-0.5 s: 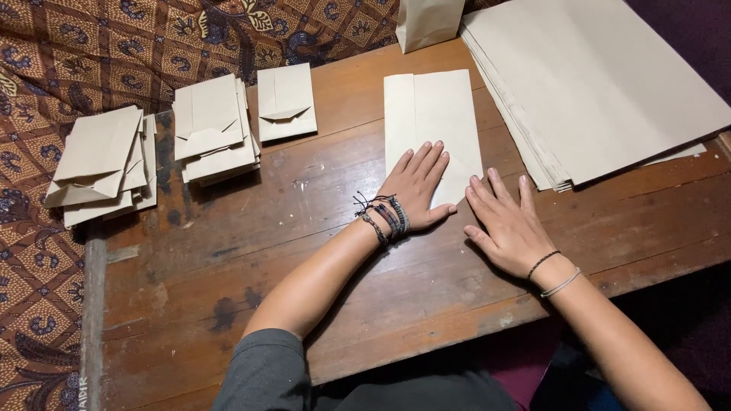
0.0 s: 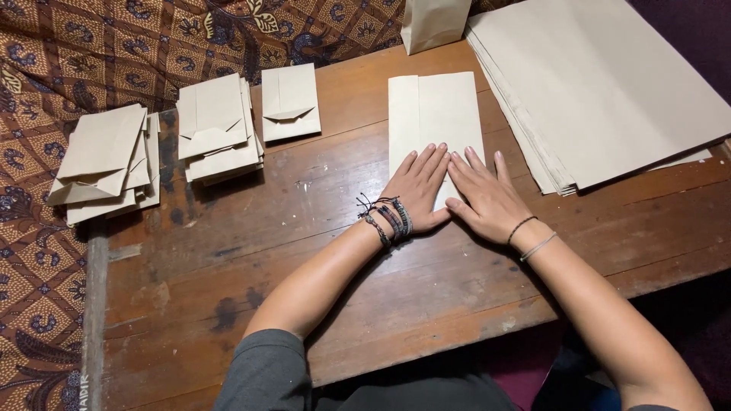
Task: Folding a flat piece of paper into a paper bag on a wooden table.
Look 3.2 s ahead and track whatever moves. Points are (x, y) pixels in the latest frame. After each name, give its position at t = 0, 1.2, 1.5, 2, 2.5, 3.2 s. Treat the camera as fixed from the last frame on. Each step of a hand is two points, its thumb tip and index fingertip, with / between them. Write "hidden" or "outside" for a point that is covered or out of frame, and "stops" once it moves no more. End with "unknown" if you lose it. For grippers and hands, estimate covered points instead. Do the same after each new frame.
left hand: (454, 211)/(449, 157) (460, 212)/(449, 156) (459, 211)/(448, 157) (457, 212)/(449, 157) (459, 212)/(448, 157) (464, 229)/(448, 157)
right hand: (442, 202)/(448, 165) (467, 224)/(475, 180) (447, 237)/(453, 190) (450, 241)/(448, 193) (461, 229)/(465, 187) (463, 238)/(455, 204)

